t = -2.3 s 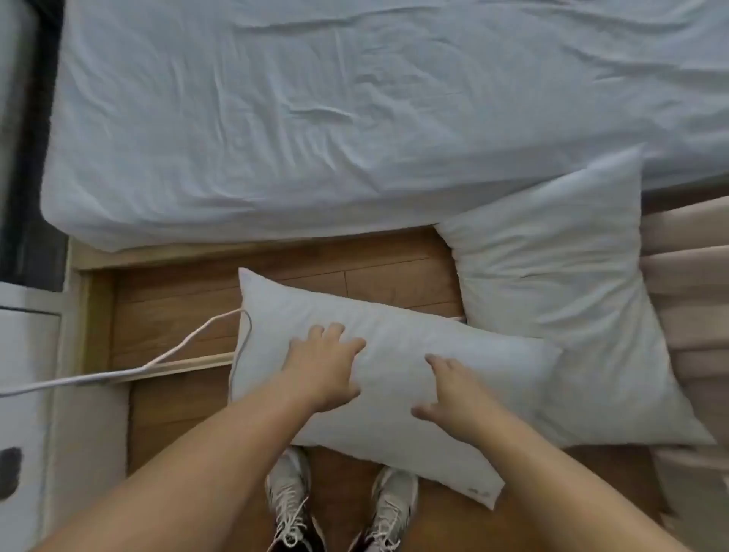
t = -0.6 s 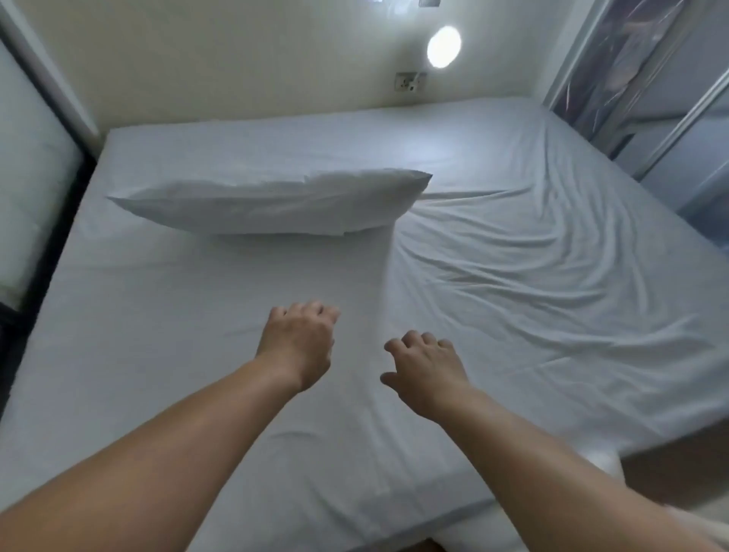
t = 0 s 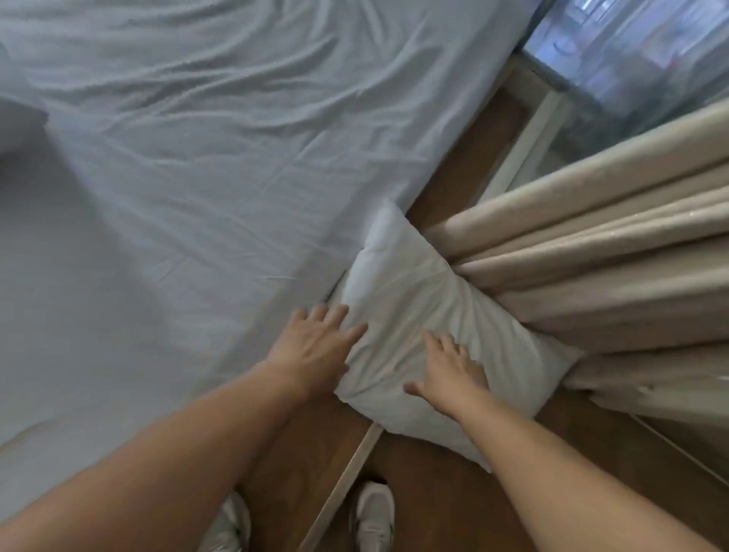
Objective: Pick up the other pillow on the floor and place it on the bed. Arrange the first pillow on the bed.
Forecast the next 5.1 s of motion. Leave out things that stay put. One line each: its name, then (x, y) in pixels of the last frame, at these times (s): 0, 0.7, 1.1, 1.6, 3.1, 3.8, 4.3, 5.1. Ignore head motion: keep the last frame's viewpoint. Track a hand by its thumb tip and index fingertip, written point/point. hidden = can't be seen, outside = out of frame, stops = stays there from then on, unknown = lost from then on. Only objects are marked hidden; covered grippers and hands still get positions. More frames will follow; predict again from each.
white pillow: (16, 112) (16, 112) (16, 112) (16, 112) outside outside outside outside
white pillow: (439, 336) (429, 345) (407, 265) (82, 91) outside hidden hidden hidden
left hand: (350, 364)/(368, 316) (408, 330)/(406, 318) (394, 142)/(389, 140) outside outside outside outside outside
right hand: (401, 381)/(426, 327) (471, 360)/(474, 366) (530, 262)/(530, 279) outside outside outside outside outside

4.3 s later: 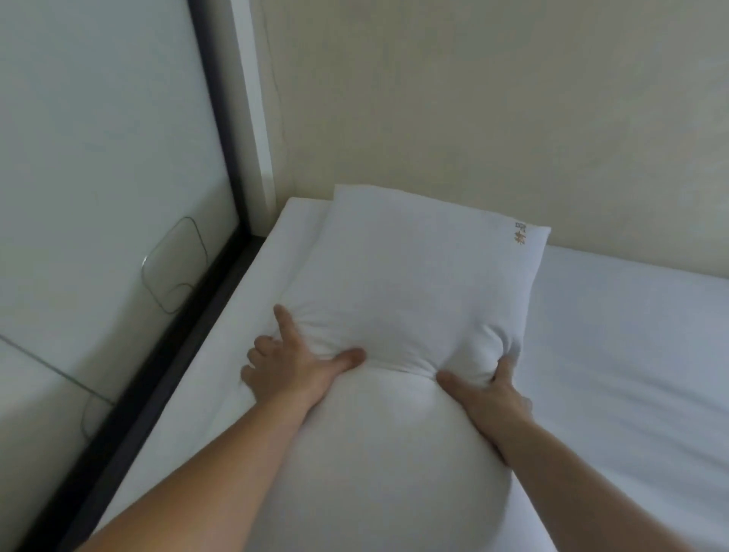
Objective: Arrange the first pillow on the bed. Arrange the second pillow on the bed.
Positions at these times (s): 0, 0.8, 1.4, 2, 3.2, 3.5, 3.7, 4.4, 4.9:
white pillow: (393, 370) (361, 383) (365, 429) (390, 464) stops
left hand: (368, 354)/(277, 306) (272, 357)/(210, 367) (377, 467)/(357, 394) unknown
right hand: (438, 370)/(504, 352) (465, 405)/(489, 447) (471, 469)/(488, 429) unknown

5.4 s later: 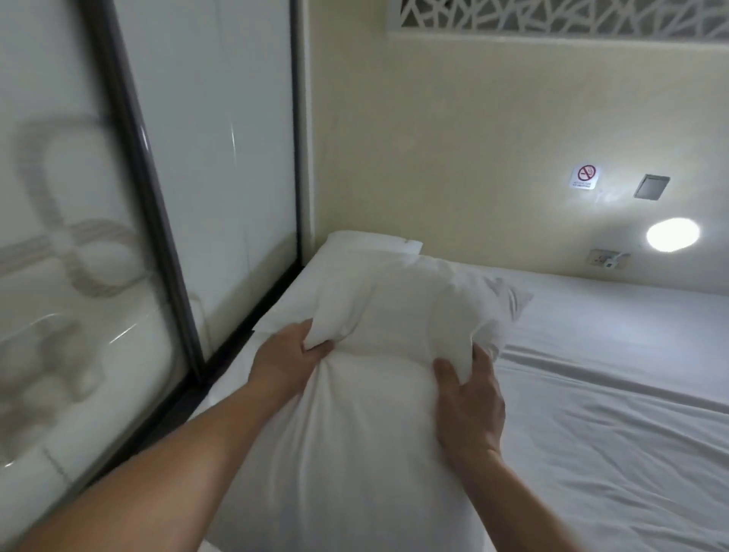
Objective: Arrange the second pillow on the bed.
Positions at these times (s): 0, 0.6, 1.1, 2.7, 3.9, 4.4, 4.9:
white pillow: (336, 259) (336, 259) (336, 259) (326, 281) (319, 280) (333, 283) (337, 284)
white pillow: (370, 387) (301, 481) (300, 462) stops
left hand: (333, 339)/(326, 324) (210, 471)/(160, 482) (341, 378)/(329, 348) (360, 384)/(354, 357) (362, 374)/(363, 350) (322, 366)/(318, 342) (324, 369)/(318, 346)
right hand: (442, 358)/(468, 338) (337, 445)/(353, 455) (384, 366)/(400, 362) (318, 333)/(314, 315) (327, 310)/(329, 306) (392, 347)/(403, 352) (410, 348)/(414, 350)

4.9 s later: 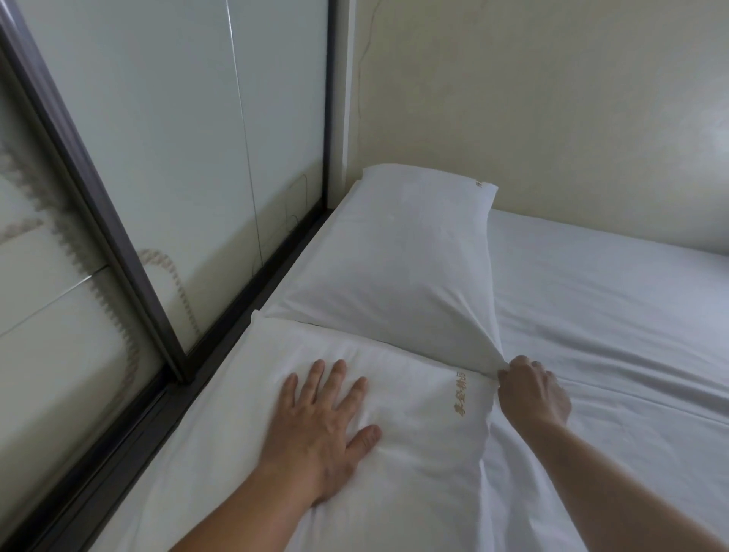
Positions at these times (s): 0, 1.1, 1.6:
white pillow: (401, 259) (435, 300) (435, 300)
white pillow: (325, 472) outside outside
left hand: (376, 423)/(363, 368) outside outside
right hand: (509, 371)/(514, 373) outside outside

